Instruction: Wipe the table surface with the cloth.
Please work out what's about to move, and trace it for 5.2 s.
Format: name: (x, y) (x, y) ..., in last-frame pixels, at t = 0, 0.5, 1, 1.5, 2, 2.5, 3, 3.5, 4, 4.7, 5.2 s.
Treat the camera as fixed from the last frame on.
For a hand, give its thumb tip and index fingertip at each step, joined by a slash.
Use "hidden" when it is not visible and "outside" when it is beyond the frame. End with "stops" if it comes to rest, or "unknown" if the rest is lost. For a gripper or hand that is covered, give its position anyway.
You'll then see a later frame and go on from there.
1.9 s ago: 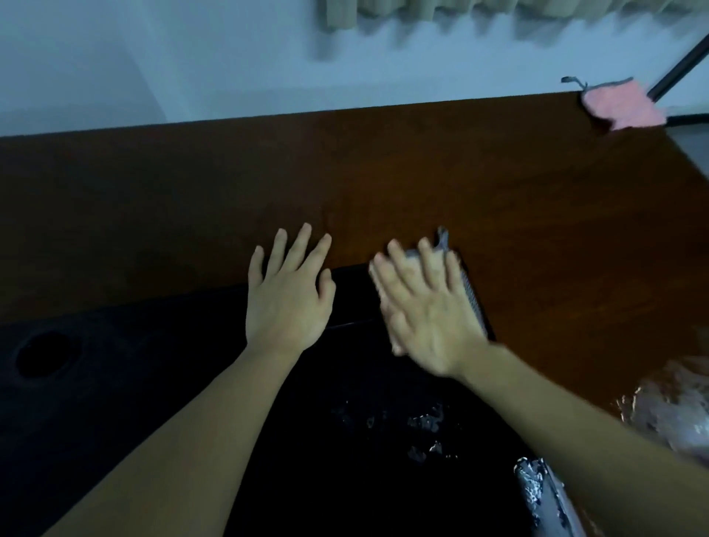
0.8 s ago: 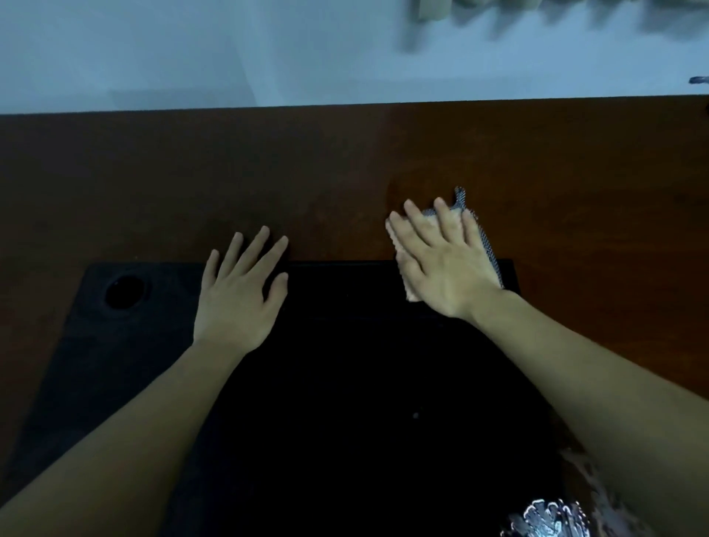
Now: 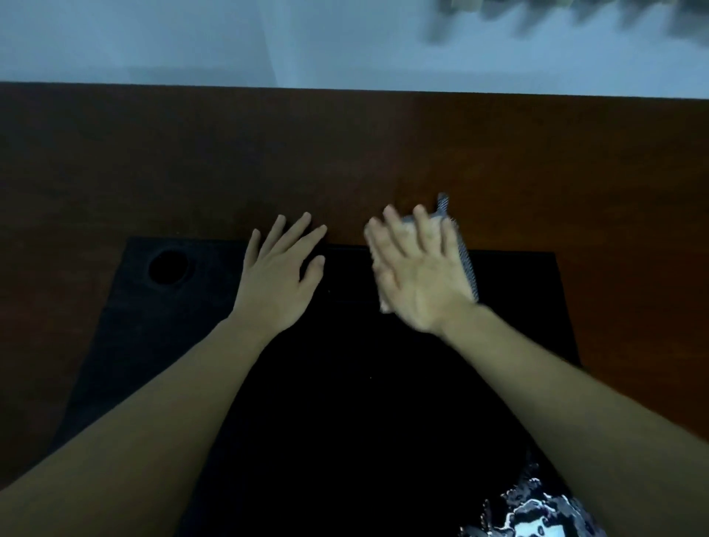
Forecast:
pale pink cloth with gray trim and loop: (421, 264) (389, 233) (314, 289) (255, 334) (255, 245) (242, 240) (165, 233) (214, 244) (153, 356) (124, 241) (75, 282)
left hand: (320, 253)/(324, 221) (206, 254)/(212, 222) (184, 249)/(195, 217) (144, 254)/(150, 219) (140, 254)/(146, 218) (141, 251)/(145, 214) (46, 258)/(54, 226) (41, 275)/(46, 234) (46, 280)/(49, 237) outside outside
right hand: (382, 258)/(377, 216) (351, 224)/(347, 186) (272, 296)/(264, 254) (209, 348)/(208, 305) (216, 241)/(218, 202) (204, 234)/(202, 194) (129, 248)/(112, 222) (171, 246)/(168, 212) (87, 375)/(93, 324) (76, 235)/(86, 198) (27, 282)/(35, 235)

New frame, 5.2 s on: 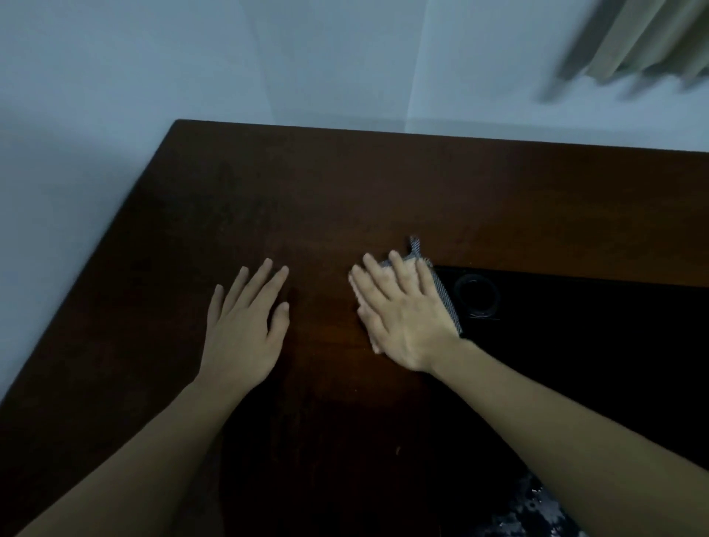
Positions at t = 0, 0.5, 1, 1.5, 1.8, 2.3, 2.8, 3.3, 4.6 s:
pale pink cloth with gray trim and loop: (404, 304) (401, 283) (385, 252) (357, 274) (350, 305) (352, 303) (296, 268) (314, 333) (319, 364)
left hand: (283, 298)/(281, 262) (263, 299)/(262, 266) (264, 306)/(265, 273) (264, 307)/(265, 272) (263, 303)/(263, 271) (376, 290)/(365, 253) (326, 257)/(311, 222) (353, 337)/(346, 279) (360, 366)/(347, 308)
right hand: (365, 302)/(360, 260) (363, 278)/(361, 241) (351, 249)/(346, 217) (323, 270)/(312, 237) (310, 302)/(303, 266) (396, 267)/(391, 237) stops

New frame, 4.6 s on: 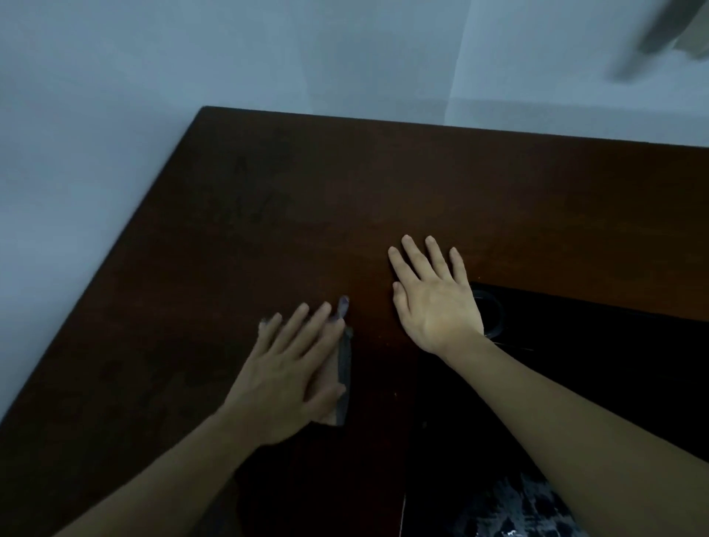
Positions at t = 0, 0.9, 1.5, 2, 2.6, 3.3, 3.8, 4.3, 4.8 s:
pale pink cloth with gray trim and loop: (301, 371) (276, 269) (225, 284) (234, 342) (244, 345) (253, 382) (270, 260) (237, 327) (226, 319)
left hand: (342, 379)/(338, 316) (312, 273)/(307, 227) (260, 284)/(258, 236) (266, 360)/(283, 305) (282, 358)/(290, 300) (293, 394)/(298, 333) (305, 257)/(295, 215) (270, 339)/(279, 285) (262, 327)/(273, 276)
right hand: (397, 279)/(395, 244) (378, 281)/(386, 238) (341, 279)/(362, 246) (344, 280)/(363, 247) (348, 280)/(364, 246) (346, 281)/(363, 245) (345, 280)/(360, 243) (345, 278)/(362, 245) (336, 277)/(355, 247)

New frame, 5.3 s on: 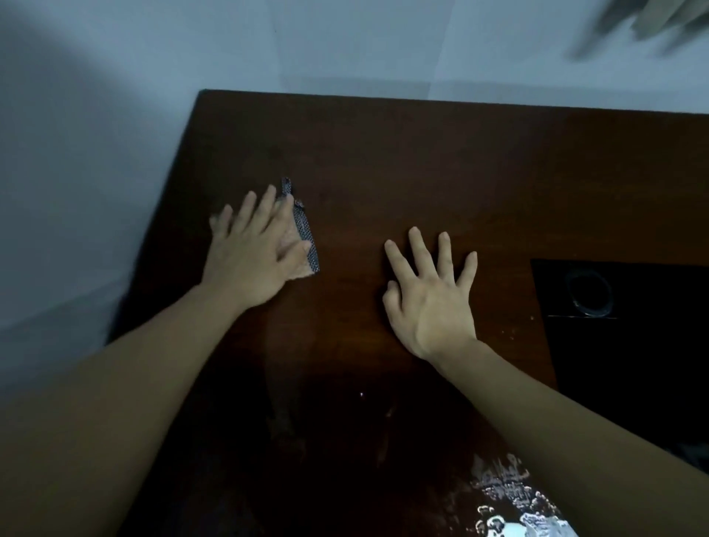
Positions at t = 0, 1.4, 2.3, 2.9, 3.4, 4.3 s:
pale pink cloth with gray trim and loop: (264, 240) (242, 266) (299, 373) (280, 313) (216, 297) (164, 348)
left hand: (306, 240)/(286, 197) (284, 262)/(263, 217) (349, 366)/(324, 305) (325, 302)/(300, 252) (263, 296)/(247, 243) (213, 346)/(207, 286)
right hand: (390, 282)/(390, 241) (387, 283)/(390, 243) (388, 282)/(391, 238) (388, 281)/(392, 237) (389, 281)/(391, 238) (353, 299)/(358, 254)

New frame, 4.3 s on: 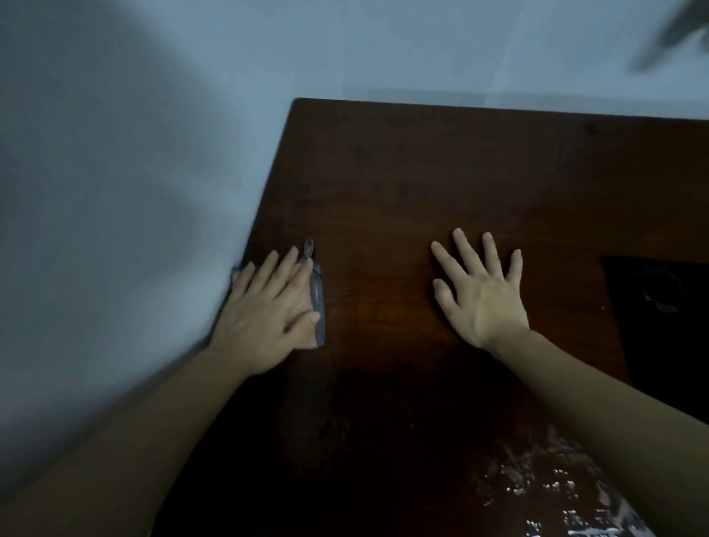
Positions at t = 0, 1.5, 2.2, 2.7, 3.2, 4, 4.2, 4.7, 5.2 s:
pale pink cloth with gray trim and loop: (275, 309) (483, 368) (513, 331) (544, 392) (579, 372) (624, 431) (620, 357) (650, 434) (657, 404)
left hand: (316, 310)/(307, 261) (534, 375)/(517, 312) (440, 329)/(437, 281) (457, 335)/(451, 290) (451, 332)/(449, 286) (519, 347)/(508, 306) (509, 346)/(506, 303) (519, 349)/(506, 305) (513, 349)/(506, 307)
right hand: (437, 278)/(436, 242) (565, 296)/(548, 263) (478, 318)/(476, 271) (502, 394)/(486, 342) (538, 374)/(523, 319) (586, 450)/(557, 386) (578, 361)/(560, 306) (612, 449)/(579, 387) (611, 406)/(591, 347)

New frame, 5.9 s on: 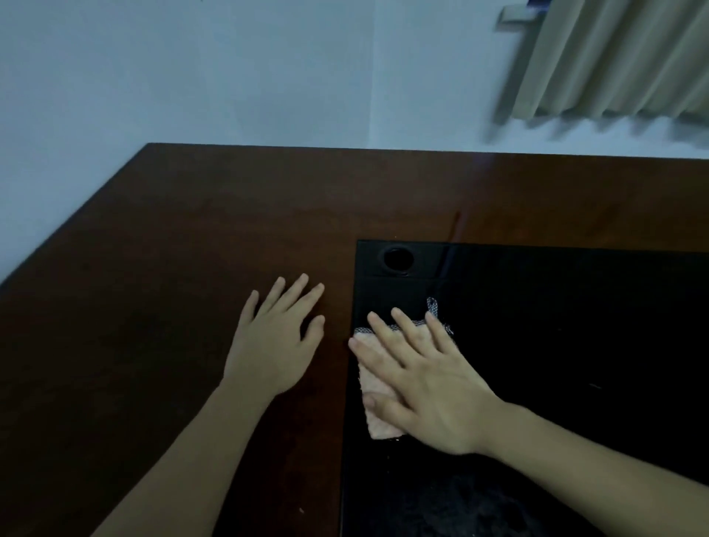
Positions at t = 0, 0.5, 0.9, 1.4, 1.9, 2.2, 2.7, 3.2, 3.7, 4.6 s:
pale pink cloth with gray trim and loop: (407, 378) (415, 347) (455, 303) (476, 399) (478, 331) (487, 359) (519, 406) (510, 320) (537, 311) (549, 323)
left hand: (318, 312)/(320, 278) (321, 315)/(323, 283) (321, 312)/(325, 280) (321, 314)/(323, 281) (322, 312)/(324, 278) (321, 315)/(322, 280) (407, 330)/(399, 295) stops
right hand: (364, 394)/(352, 336) (372, 356)/(362, 307) (413, 308)/(406, 268) (443, 421)/(409, 347) (435, 337)/(423, 289) (446, 364)/(427, 315) (478, 415)/(453, 353) (467, 323)/(456, 281) (496, 315)/(484, 274) (508, 328)/(494, 284)

